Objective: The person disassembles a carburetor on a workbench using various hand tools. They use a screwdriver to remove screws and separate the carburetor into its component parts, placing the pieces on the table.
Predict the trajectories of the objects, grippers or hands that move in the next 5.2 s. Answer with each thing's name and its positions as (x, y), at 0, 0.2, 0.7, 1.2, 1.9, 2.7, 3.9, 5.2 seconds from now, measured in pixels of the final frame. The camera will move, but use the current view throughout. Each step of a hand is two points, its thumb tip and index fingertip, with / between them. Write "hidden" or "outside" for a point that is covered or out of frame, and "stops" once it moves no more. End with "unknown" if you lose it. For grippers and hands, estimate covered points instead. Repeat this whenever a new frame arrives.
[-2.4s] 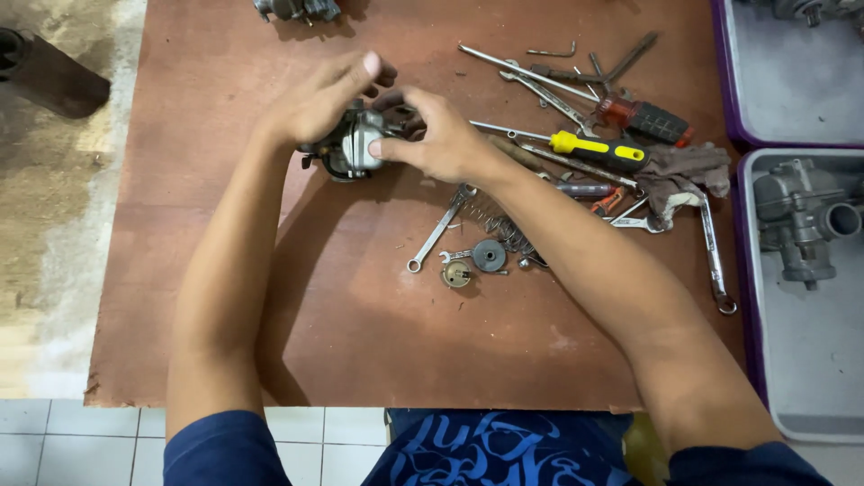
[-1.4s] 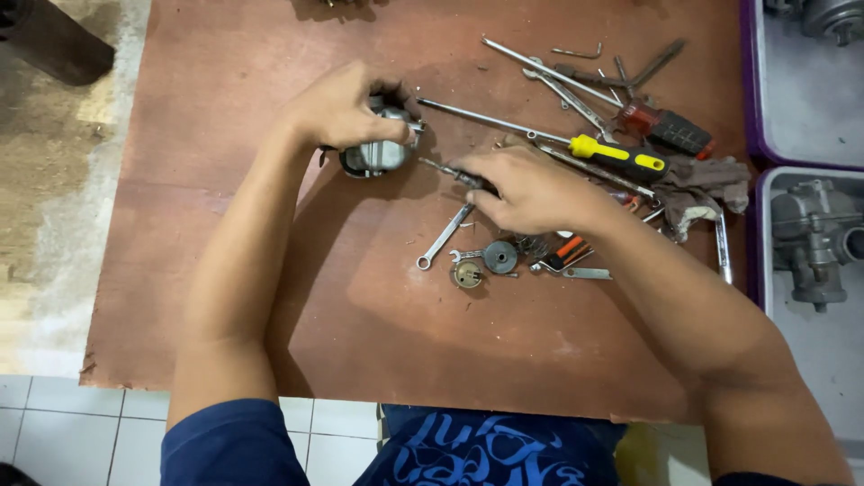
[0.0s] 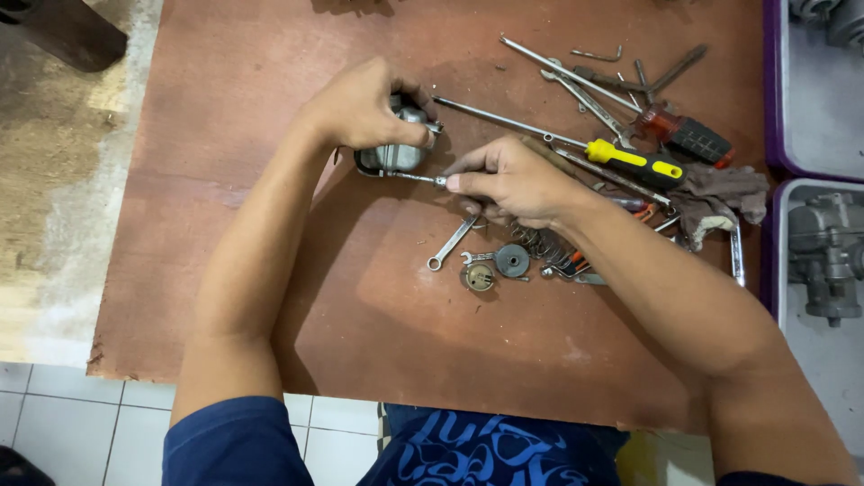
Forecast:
silver carburetor float bowl: (401, 146) (402, 147) (401, 147) (403, 144) (407, 140) (409, 131) (404, 117) (403, 120)
dark-handled screwdriver: (445, 182) (447, 183) (441, 184) (440, 172) (441, 169) (445, 153) (445, 192) (445, 200)
left hand: (422, 141)/(425, 117) (424, 139)/(422, 117) (421, 139)/(420, 117) (425, 132)/(421, 112) (426, 125)/(420, 106) (424, 107)/(417, 99) (410, 92)/(408, 88) (409, 94)/(406, 88)
right hand: (453, 185)/(440, 189) (452, 188)/(442, 188) (446, 191)/(450, 176) (436, 180)/(448, 162) (446, 169)/(452, 162) (418, 158)/(421, 165) (404, 149)/(415, 160) (406, 149)/(415, 162)

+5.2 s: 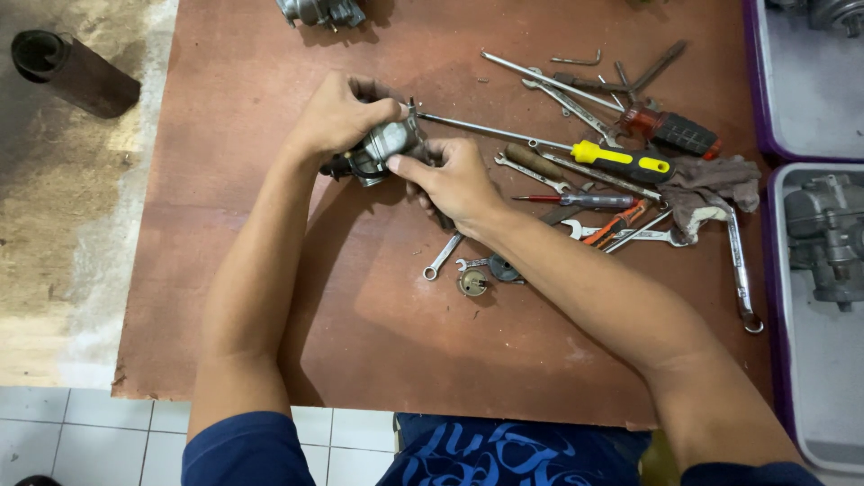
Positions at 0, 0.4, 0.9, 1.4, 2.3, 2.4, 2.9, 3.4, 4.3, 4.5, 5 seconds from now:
dark-handled screwdriver: (437, 211) (438, 212) (438, 212) (439, 214) (438, 214) (438, 214) (438, 214) (439, 215) (501, 224) (506, 257) (515, 263)
right hand: (396, 166)/(405, 177) (400, 172)/(400, 174) (397, 167)/(404, 177) (397, 166)/(403, 179) (396, 167)/(402, 176) (401, 170)/(400, 172) (401, 171)/(400, 174) (401, 171)/(400, 172) (495, 246)/(489, 241) (520, 272)/(517, 269) (546, 274)/(543, 269)

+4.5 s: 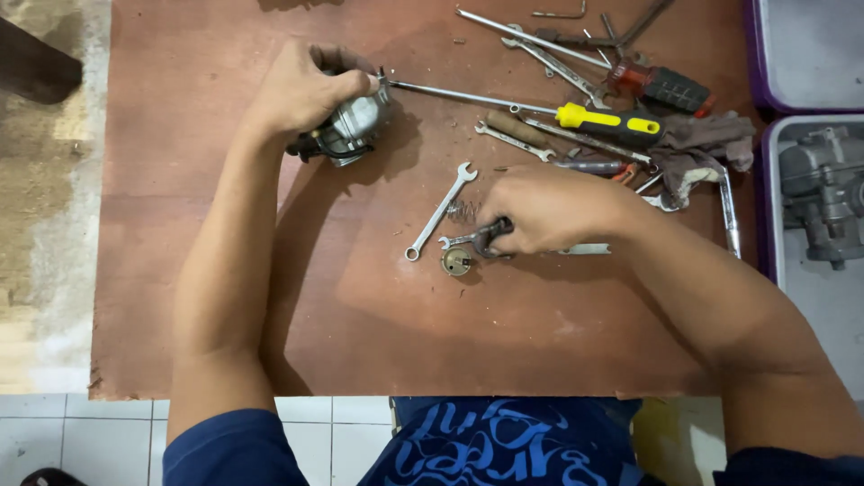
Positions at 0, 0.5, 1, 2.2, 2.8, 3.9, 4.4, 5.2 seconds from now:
carburetor body: (324, 139) (328, 139) (325, 140) (337, 119) (308, 94) (286, 95) stops
silver carburetor float bowl: (359, 115) (363, 115) (361, 118) (424, 85) (434, 109) (435, 115) (434, 121) (436, 142)
left hand: (365, 86)/(369, 79) (371, 87)/(366, 78) (371, 92)/(368, 77) (320, 11)/(358, 66) outside/(299, 46) (358, 45)/outside (438, 164)/(451, 64) (447, 183)/(450, 102)
right hand: (506, 246)/(503, 243) (533, 247)/(530, 242) (522, 248)/(528, 243) (431, 109)/(432, 54) (455, 157)/(449, 82) (448, 163)/(460, 88) (444, 157)/(452, 93) (506, 143)/(515, 120)

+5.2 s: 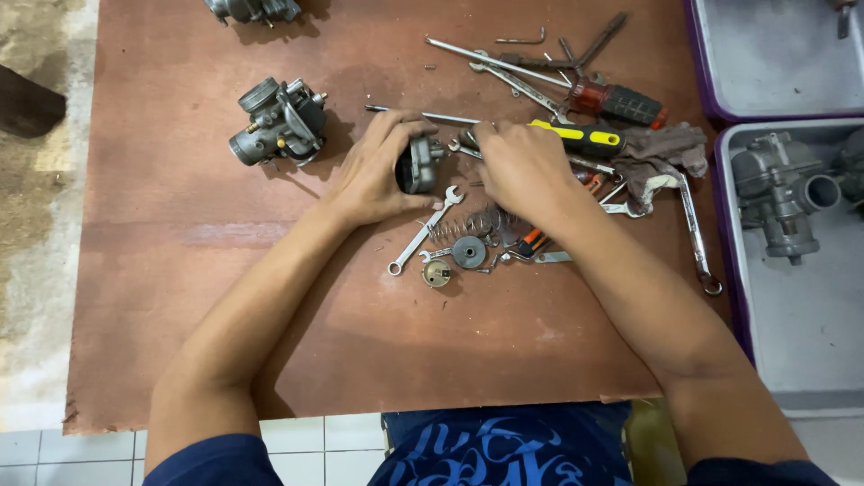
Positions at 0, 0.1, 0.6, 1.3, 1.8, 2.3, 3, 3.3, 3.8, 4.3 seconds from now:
silver carburetor float bowl: (420, 165) (417, 165) (408, 161) (400, 163) (400, 162) stops
silver combination wrench: (425, 231) (425, 231) (425, 236) (466, 136) (475, 130) (477, 123) (477, 118) (474, 121) (476, 117) (489, 123)
left hand: (431, 203)/(431, 128) (430, 199)/(430, 131) (422, 196)/(414, 131) (416, 198)/(407, 136) (415, 196)/(408, 137) (414, 195)/(407, 135) (417, 192)/(408, 134) (417, 190)/(410, 120) (413, 192)/(389, 76) (413, 188)/(389, 77)
right hand: (485, 164)/(492, 143) (485, 166)/(490, 143) (457, 215)/(450, 202) (513, 148)/(511, 134) (523, 147)/(526, 132) (529, 146)/(528, 127) (524, 149)/(522, 132) (521, 154)/(520, 140) (527, 151)/(520, 138) (538, 145)/(535, 132)

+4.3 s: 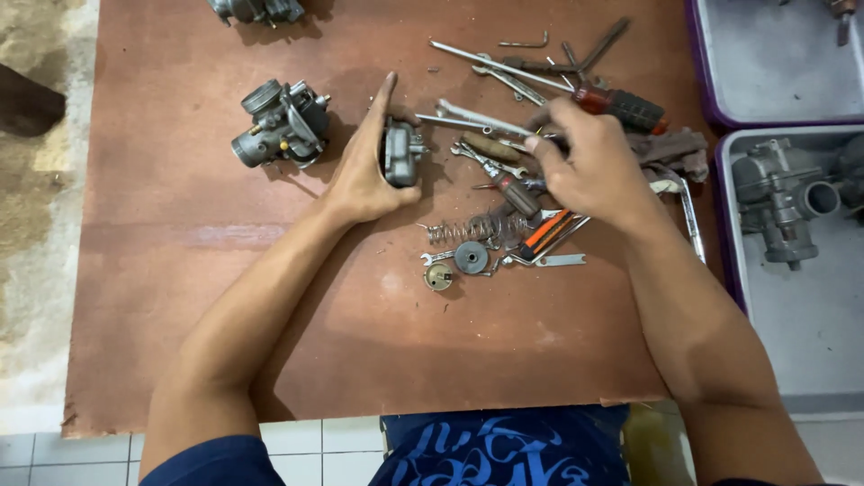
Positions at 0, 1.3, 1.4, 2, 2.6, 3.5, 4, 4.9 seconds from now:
silver carburetor float bowl: (400, 154) (402, 151) (406, 153) (415, 167) (409, 158) (413, 165) (401, 162) (410, 169)
dark-handled screwdriver: (513, 190) (490, 183) (499, 169) (487, 81) (484, 77) (480, 85) (484, 71) (475, 99)
silver combination wrench: (489, 121) (459, 226) stops
left hand: (413, 187)/(390, 76) (426, 174)/(387, 78) (430, 185)/(393, 79) (421, 197)/(424, 120) (421, 187)/(411, 125) (424, 197)/(418, 141) (417, 185)/(403, 141) (419, 196)/(414, 149)
right hand: (538, 144)/(534, 131) (507, 203)/(504, 173) (511, 185)/(508, 160) (505, 75)/(499, 51) (496, 30)/(494, 60) (486, 41)/(483, 75) (494, 24)/(489, 64) (484, 62)/(479, 88)

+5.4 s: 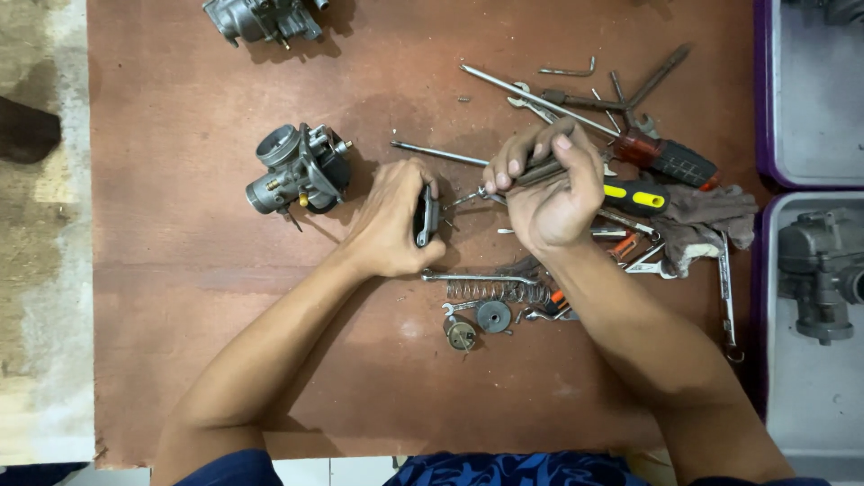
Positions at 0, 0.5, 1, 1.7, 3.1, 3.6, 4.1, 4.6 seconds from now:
dark-handled screwdriver: (520, 180) (520, 188) (527, 211) (511, 227) (505, 216) (499, 220) stops
right hand: (566, 141)/(546, 157) (563, 154)/(544, 167) (525, 215)/(519, 202) (506, 230)/(487, 222) (501, 225)/(490, 219) (498, 222)/(483, 218) (500, 228)/(470, 217) (495, 227)/(472, 213)

